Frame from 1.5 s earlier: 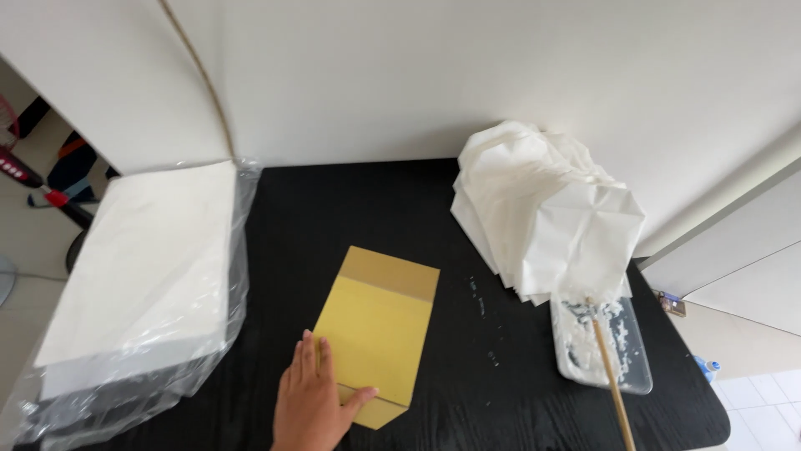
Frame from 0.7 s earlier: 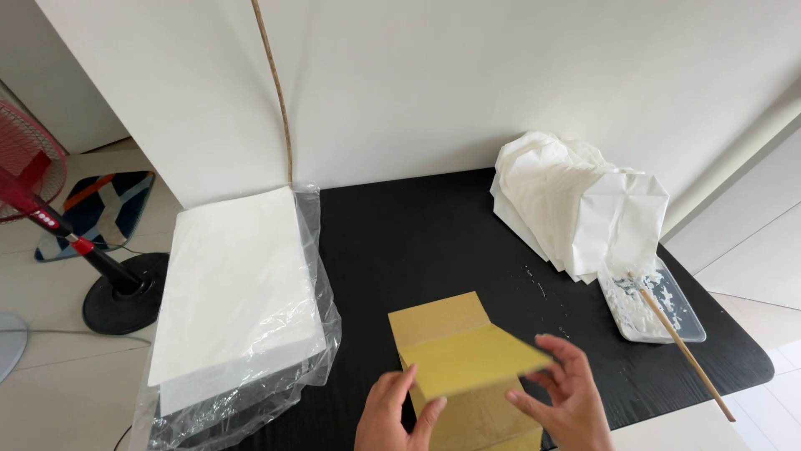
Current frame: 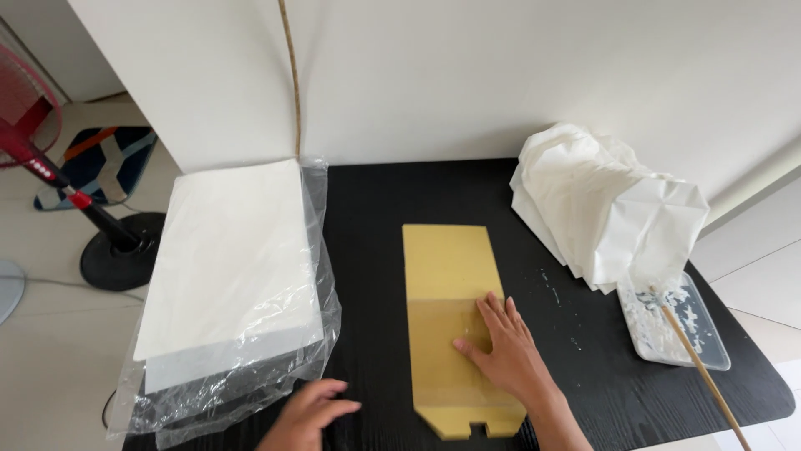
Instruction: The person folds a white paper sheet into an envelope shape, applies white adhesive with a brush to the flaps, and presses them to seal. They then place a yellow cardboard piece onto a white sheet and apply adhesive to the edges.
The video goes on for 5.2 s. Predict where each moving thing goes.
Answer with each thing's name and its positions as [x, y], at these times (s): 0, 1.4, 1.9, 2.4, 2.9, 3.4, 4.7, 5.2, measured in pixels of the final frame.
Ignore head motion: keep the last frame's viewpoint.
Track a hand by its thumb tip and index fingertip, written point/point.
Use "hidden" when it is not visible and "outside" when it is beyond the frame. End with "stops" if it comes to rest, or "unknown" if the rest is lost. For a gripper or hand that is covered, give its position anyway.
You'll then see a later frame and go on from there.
yellow cardboard template: [457, 323] [449, 309] [463, 319] [485, 292] [496, 318] [462, 340] [455, 333] [457, 331]
white paper sheet: [225, 363] hidden hidden outside outside outside outside outside
right hand: [455, 340]/[479, 297] [453, 328]/[473, 291] [484, 423]/[480, 385] [539, 362]/[525, 343] [574, 389]/[559, 378] [506, 421]/[497, 418] [486, 432]/[482, 426] [484, 423]/[471, 392]

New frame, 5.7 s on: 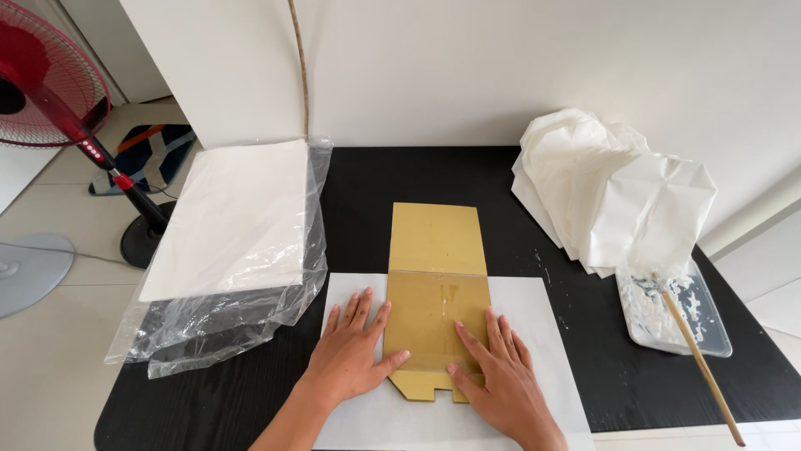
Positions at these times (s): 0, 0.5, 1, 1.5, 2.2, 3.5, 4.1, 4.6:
white paper sheet: [444, 411] [444, 411] [444, 411] [444, 411] [449, 409] [454, 422] [451, 422] [436, 371]
left hand: [406, 352]/[386, 303] [407, 359]/[384, 304] [408, 360]/[383, 303] [318, 416]/[336, 353] [336, 349]/[320, 334] [392, 289]/[381, 310] [422, 301]/[398, 285] [429, 381]/[403, 317]
right hand: [452, 366]/[457, 321] [453, 367]/[473, 317] [460, 363]/[470, 323] stops

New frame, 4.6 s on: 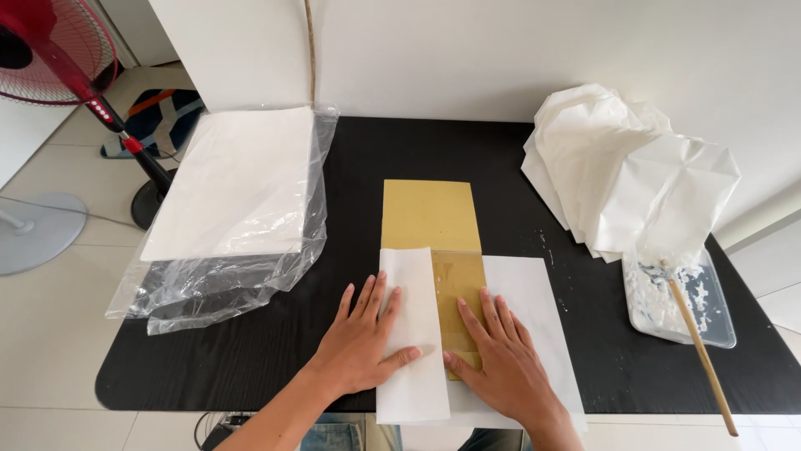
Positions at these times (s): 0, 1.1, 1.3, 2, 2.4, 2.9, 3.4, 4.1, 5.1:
white paper sheet: [428, 341] [426, 339] [425, 340] [427, 337] [428, 336] [429, 334] [476, 346] [496, 348] [500, 338]
left hand: [420, 350]/[398, 287] [402, 386]/[411, 285] [392, 332]/[400, 309] [398, 366]/[402, 299] [404, 344]/[415, 275] [404, 377]/[439, 281] [445, 343]/[420, 262] [448, 336]/[434, 267] [447, 353]/[454, 286]
right hand: [445, 352]/[462, 299] [448, 351]/[460, 300] [448, 351]/[459, 300] [447, 348]/[459, 298] [445, 343]/[458, 294] [445, 341]/[458, 291] [475, 341]/[521, 304] [503, 379]/[554, 347] [544, 315]/[540, 324]

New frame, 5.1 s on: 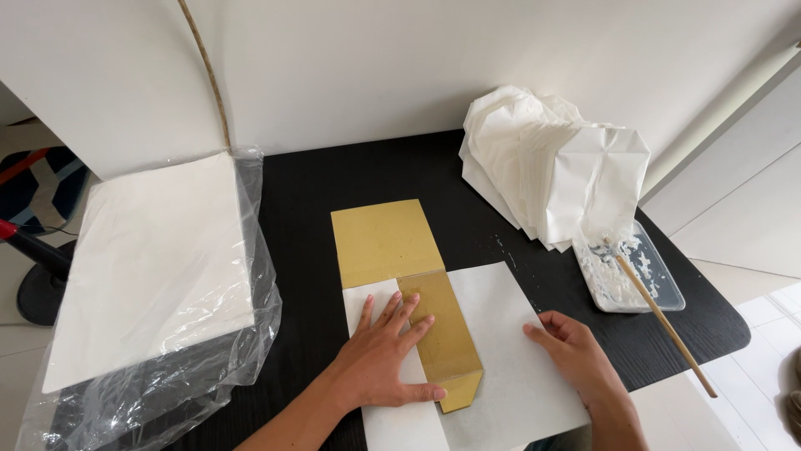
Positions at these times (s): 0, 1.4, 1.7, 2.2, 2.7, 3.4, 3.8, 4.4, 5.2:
white paper sheet: [488, 357] [494, 364] [497, 370] [501, 374] [499, 370] [433, 383] [428, 385] [427, 366] [425, 338]
left hand: [445, 396]/[432, 317] [447, 407]/[440, 327] [446, 411]/[444, 331] [446, 412]/[446, 338] [427, 356]/[403, 295] [435, 361]/[406, 293] [433, 356]/[426, 307] [413, 319]/[398, 268] [406, 282]/[379, 240]
right hand: [525, 324]/[522, 332] [522, 316]/[519, 325] [523, 317]/[519, 325] [528, 319]/[525, 328] [557, 355]/[553, 328] [458, 357]/[461, 317] [444, 379]/[453, 332] [427, 365]/[445, 311] [408, 268]/[424, 236]

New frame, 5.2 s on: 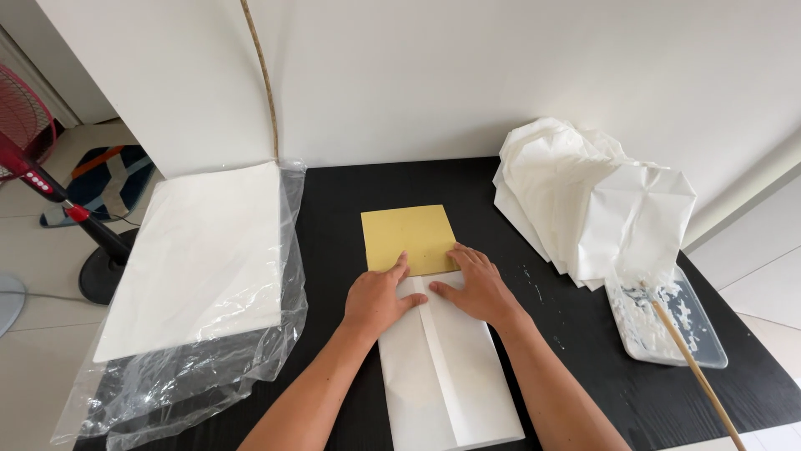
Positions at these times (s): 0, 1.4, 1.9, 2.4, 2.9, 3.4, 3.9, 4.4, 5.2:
left hand: [425, 299]/[403, 256] [433, 347]/[403, 277] [439, 350]/[410, 277] [448, 346]/[435, 286] [440, 331]/[433, 292] [437, 328]/[433, 285] [437, 331]/[433, 286] [427, 319]/[436, 286] [428, 322]/[436, 287]
right hand: [429, 286]/[448, 256] [435, 277]/[452, 253] [437, 274]/[452, 252] [438, 275]/[451, 252] [445, 324]/[460, 292] outside/[490, 390] [458, 422]/[432, 380] outside/[373, 405] outside/[441, 418]

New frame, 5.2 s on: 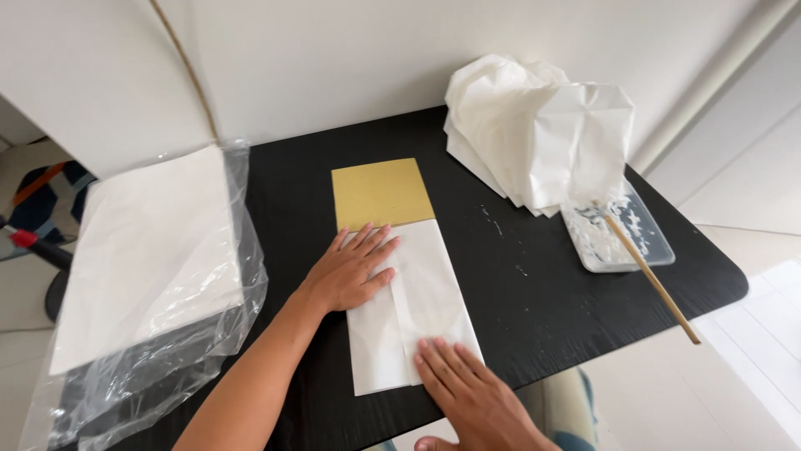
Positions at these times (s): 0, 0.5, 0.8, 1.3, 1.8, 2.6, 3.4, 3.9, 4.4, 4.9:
white paper sheet: [405, 304] [405, 304] [422, 316] [479, 276] [483, 271] [473, 237] [489, 252] [487, 267] [471, 272] [470, 278]
wooden-handled glue brush: [646, 269] [646, 269] [646, 269] [646, 269] [644, 256] [710, 265] [734, 292] [652, 280] [566, 259] [565, 250]
left hand: [393, 272]/[397, 238] [384, 285]/[385, 255] [382, 230]/[373, 223] [451, 204]/[439, 200] [452, 234]/[453, 216] [443, 229]/[441, 226] [458, 221]/[453, 230] stops
right hand: [412, 447]/[414, 355] [431, 424]/[437, 379] [444, 398]/[443, 370] [543, 363]/[546, 359] [647, 294]/[677, 266] [766, 274]/[751, 272] outside/[796, 310] [722, 295]/[724, 285] [606, 267]/[598, 259] [601, 256]/[595, 251]

